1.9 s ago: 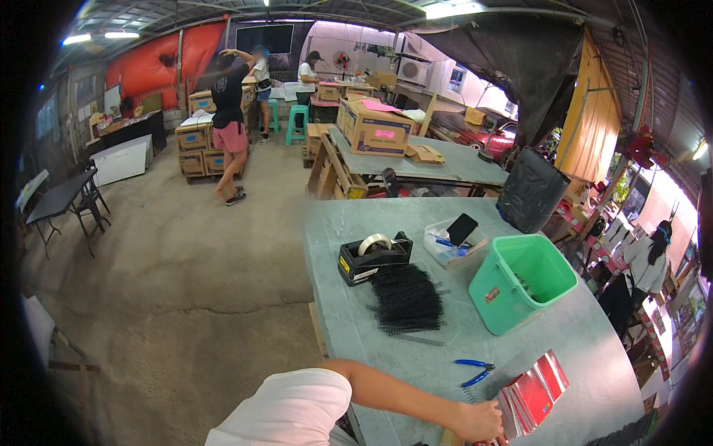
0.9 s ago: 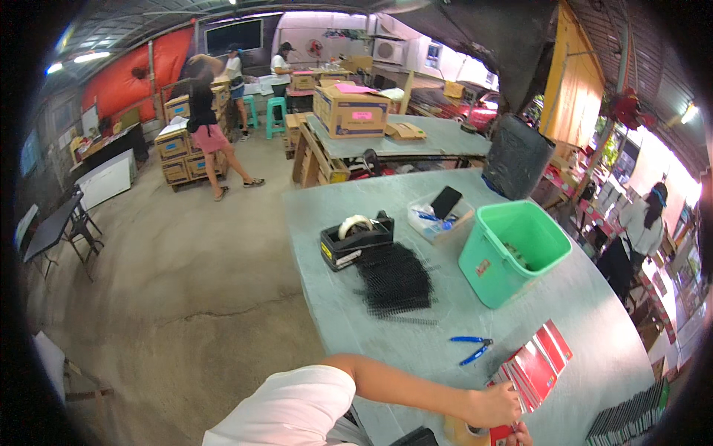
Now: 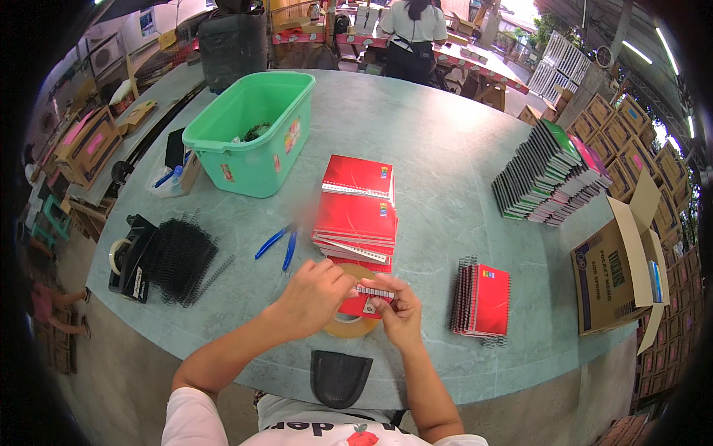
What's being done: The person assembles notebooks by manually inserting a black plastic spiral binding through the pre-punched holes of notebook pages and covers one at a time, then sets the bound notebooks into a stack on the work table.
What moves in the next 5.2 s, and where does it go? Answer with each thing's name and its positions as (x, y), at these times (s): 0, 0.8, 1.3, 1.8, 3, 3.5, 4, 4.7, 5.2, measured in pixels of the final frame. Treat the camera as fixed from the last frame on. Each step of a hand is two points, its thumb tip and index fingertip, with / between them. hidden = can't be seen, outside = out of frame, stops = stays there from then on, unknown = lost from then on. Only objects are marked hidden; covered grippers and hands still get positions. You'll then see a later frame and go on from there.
red notebook: (363, 302) (329, 290) (328, 292) (495, 298) stops
red notebook: (356, 217) (356, 217) (356, 217) (356, 217) (353, 281) (343, 277) (343, 277) (359, 284) (362, 281)
black spiral coil: (363, 289) (320, 280) (315, 283) (478, 297) stops
black spiral coil: (215, 277) (215, 277) (215, 277) (215, 277) (215, 277) (248, 288) (281, 278) (285, 276) (285, 272)
left hand: (353, 302)/(351, 286) (373, 311)/(380, 296) (370, 318)/(374, 305) (351, 298)/(352, 285) (298, 281)/(298, 267) (278, 281)/(275, 271) (310, 276)/(303, 269) (304, 281)/(297, 275) (338, 346)/(325, 326)
right hand: (371, 298)/(372, 284) (370, 306)/(374, 295) (366, 310)/(367, 302) (498, 329)/(499, 309) (361, 292)/(360, 278) (343, 277)/(344, 267) (334, 276)/(328, 265) (319, 277)/(322, 266) (320, 280)/(320, 267)

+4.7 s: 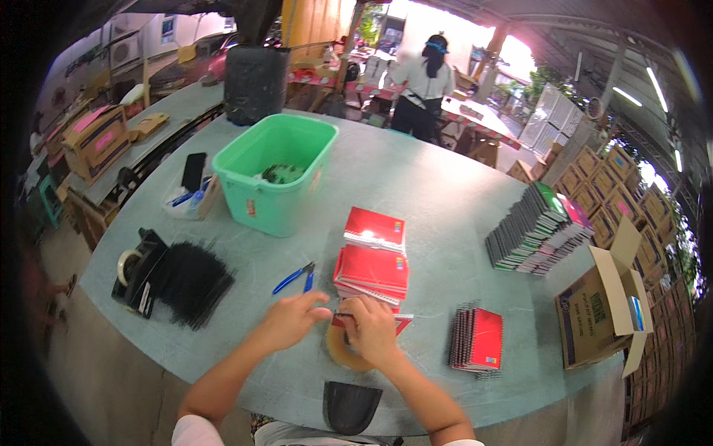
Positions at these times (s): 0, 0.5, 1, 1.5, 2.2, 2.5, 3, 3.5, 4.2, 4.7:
black rubber pad: (351, 406) (351, 406) (340, 333) (348, 341) (337, 384) stops
red notebook: (372, 322) (376, 320) (373, 320) (371, 324) (356, 326) (362, 320) (363, 318) (365, 319) (368, 324) (371, 320)
black spiral coil: (310, 311) (312, 308) (324, 304) (325, 310) (327, 320) (332, 323) (325, 314) (326, 312) (325, 315) (318, 302)
left hand: (326, 317)/(317, 311) (349, 378)/(338, 359) (328, 330)/(329, 310) (337, 331)/(346, 310) (318, 324)/(316, 314) (321, 328)/(321, 312) (318, 315)/(316, 300) (323, 317)/(318, 304) (329, 314)/(323, 307) (341, 349)/(330, 331)
right hand: (341, 314)/(344, 305) (341, 317)/(342, 305) (380, 325)/(380, 316) (382, 327)/(380, 318) (351, 328)/(348, 312) (357, 328)/(354, 317) (357, 320)/(358, 309) (379, 323)/(383, 312) stops

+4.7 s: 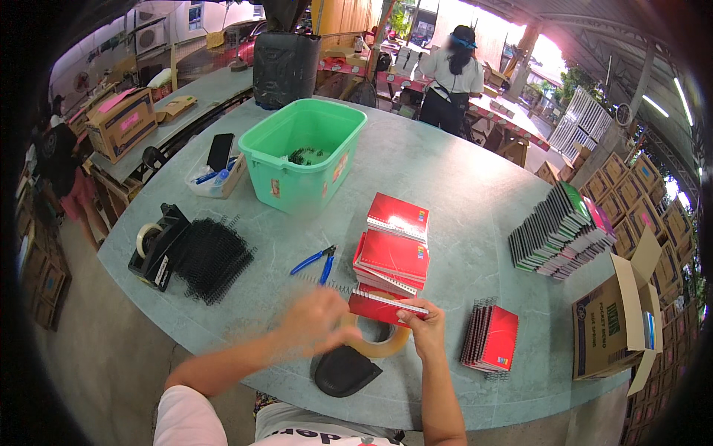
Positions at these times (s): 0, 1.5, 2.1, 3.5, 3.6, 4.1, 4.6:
black rubber pad: (345, 371) (381, 327) (382, 296) (362, 388) stops
black spiral coil: (334, 285) hidden hidden (345, 301) (340, 301) (340, 301) (359, 302)
left hand: (352, 335)/(344, 316) (372, 312)/(389, 289) (377, 304)/(392, 285) (384, 323)/(388, 311) (380, 325)/(382, 312) (394, 321)/(392, 309) (381, 322)/(384, 304)

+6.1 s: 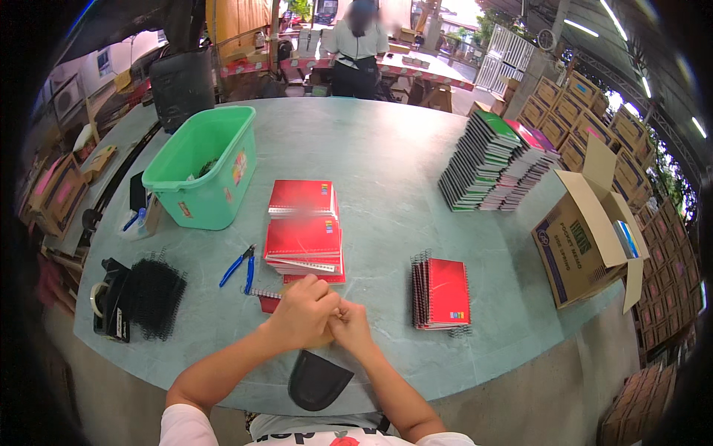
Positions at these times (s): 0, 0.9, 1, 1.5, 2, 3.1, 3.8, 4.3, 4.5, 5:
black rubber pad: (317, 380) (317, 380) (317, 380) (317, 380) (317, 380) (317, 380) (317, 380) (322, 385) (240, 308) (243, 287)
red notebook: (290, 306) (454, 288) stops
red notebook: (303, 237) (303, 237) (303, 237) (307, 237) (290, 292) (294, 302) (303, 307) (291, 306) (311, 304) (314, 302)
black spiral coil: (280, 297) (436, 288) stops
black spiral coil: hidden hidden hidden hidden (184, 299) (246, 310) (240, 308) (235, 295) (245, 290) (252, 292)
left hand: (334, 315)/(333, 306) (328, 330)/(332, 322) (322, 328)/(325, 320) (266, 310)/(263, 300) (194, 294)/(188, 292) (265, 308)/(264, 303) (262, 310)/(255, 301) (318, 375)/(313, 351) (250, 323)/(234, 299) (253, 305)/(251, 276)
right hand: (326, 309)/(321, 303) (470, 297)/(474, 280) (470, 301)/(478, 282) (312, 261)/(303, 240) (318, 292)/(296, 277) (293, 303)/(283, 293) (277, 304)/(274, 291) (301, 303)/(293, 288) (333, 301)/(330, 289) (331, 305)/(327, 295)

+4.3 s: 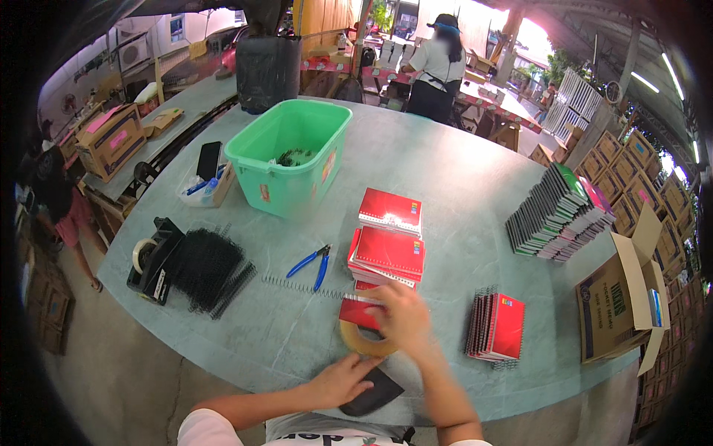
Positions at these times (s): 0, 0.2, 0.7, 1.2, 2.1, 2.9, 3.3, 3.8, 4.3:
black rubber pad: (371, 391) (322, 304) (337, 285) (372, 336) (363, 381) (354, 379) (360, 311) (382, 303) (379, 381)
red notebook: (370, 312) (387, 313) (390, 312) (397, 313) (378, 318) (377, 313) (395, 317) (401, 319) (387, 313)
black spiral coil: (310, 289) (318, 285) (326, 289) (334, 293) (331, 304) (332, 300) (371, 302) stops
left hand: (368, 381)/(370, 358) (324, 320)/(316, 293) (336, 304)/(347, 276) (368, 336)/(370, 316) (374, 353)/(371, 336) (348, 368)/(344, 348) (350, 316)/(367, 289) (373, 319)/(391, 294) (379, 376)/(384, 353)
right hand: (375, 310)/(373, 295) (404, 314)/(404, 303) (401, 318)/(400, 308) (402, 320)/(403, 308) (378, 313)/(383, 308) (380, 312)/(384, 304) (401, 324)/(404, 310) (398, 325)/(397, 310) (397, 326)/(395, 309)

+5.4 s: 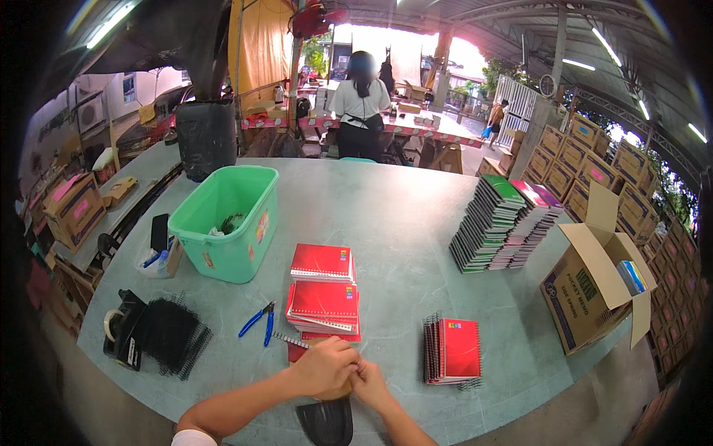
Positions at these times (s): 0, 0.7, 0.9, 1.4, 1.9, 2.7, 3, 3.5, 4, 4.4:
red notebook: (312, 356) (471, 338) (459, 347) stops
red notebook: (324, 300) (324, 300) (324, 300) (324, 300) (324, 296) (329, 304) (317, 351) (312, 350) (319, 354) (326, 358)
black spiral coil: (303, 343) (458, 336) (440, 348) stops
black spiral coil: hidden hidden hidden hidden hidden hidden (206, 355) (242, 358) (259, 364) (262, 359)
left hand: (353, 370)/(355, 361) (341, 358)/(344, 343) (340, 366)/(343, 355) (425, 410)/(423, 398) outside (217, 370)/(219, 359) (216, 353)/(207, 348) (256, 355)/(255, 342) (287, 356)/(285, 347) (279, 362)/(278, 351)
right hand: (346, 370)/(339, 364) (468, 364)/(468, 342) (445, 381)/(448, 359) (370, 298)/(366, 290) (327, 317)/(329, 298) (350, 314)/(344, 303) (334, 347)/(328, 341) (315, 349)/(311, 342) (314, 355)/(303, 345) (306, 354)/(299, 345)

